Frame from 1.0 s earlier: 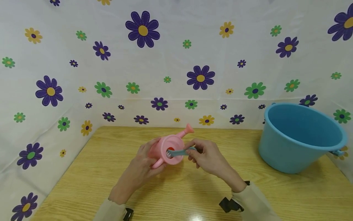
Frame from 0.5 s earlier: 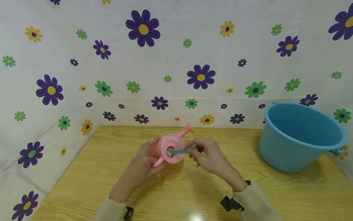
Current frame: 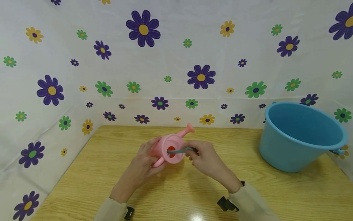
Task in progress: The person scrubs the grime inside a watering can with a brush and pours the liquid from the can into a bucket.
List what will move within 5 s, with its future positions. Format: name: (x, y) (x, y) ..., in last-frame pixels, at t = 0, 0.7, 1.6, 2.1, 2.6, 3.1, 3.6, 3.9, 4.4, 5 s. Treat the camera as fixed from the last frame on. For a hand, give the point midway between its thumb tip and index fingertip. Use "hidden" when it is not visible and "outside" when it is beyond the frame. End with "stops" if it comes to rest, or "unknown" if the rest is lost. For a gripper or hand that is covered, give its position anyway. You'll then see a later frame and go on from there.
small blue brush: (181, 151) (174, 153) (175, 154) (177, 154) (176, 155) (176, 154) (181, 152) stops

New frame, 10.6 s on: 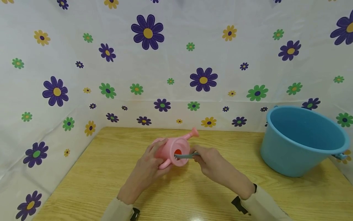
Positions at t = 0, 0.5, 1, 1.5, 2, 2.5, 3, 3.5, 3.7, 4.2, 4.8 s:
right hand: (185, 154) (181, 155) (177, 155) (177, 156) (179, 155) (183, 155) (181, 155) (177, 155) stops

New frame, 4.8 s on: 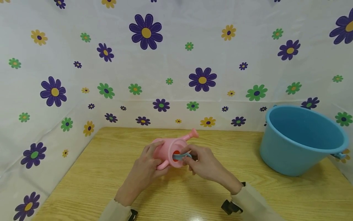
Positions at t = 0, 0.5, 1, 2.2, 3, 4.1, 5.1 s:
right hand: (176, 155) (182, 153) (185, 152) (176, 154) (176, 153) (183, 153) (184, 155)

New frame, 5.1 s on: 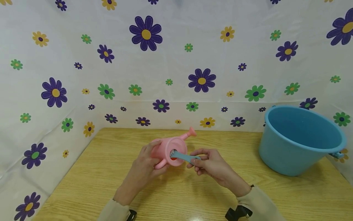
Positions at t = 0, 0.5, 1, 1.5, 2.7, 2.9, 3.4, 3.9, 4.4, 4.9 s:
small blue brush: (185, 157) (184, 157) (181, 155) (180, 155) (183, 156) (183, 156) (181, 157) stops
right hand: (184, 155) (181, 155) (176, 153) (174, 152) (180, 155) (180, 155) (177, 156) (173, 156) stops

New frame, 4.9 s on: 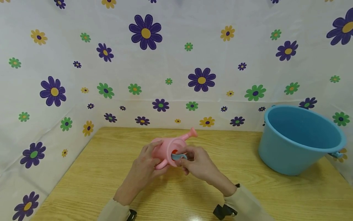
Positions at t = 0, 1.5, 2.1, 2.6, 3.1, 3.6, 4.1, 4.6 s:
right hand: (171, 156) (179, 157) (177, 156) (174, 156) (171, 156) (170, 156) (172, 156) (178, 156)

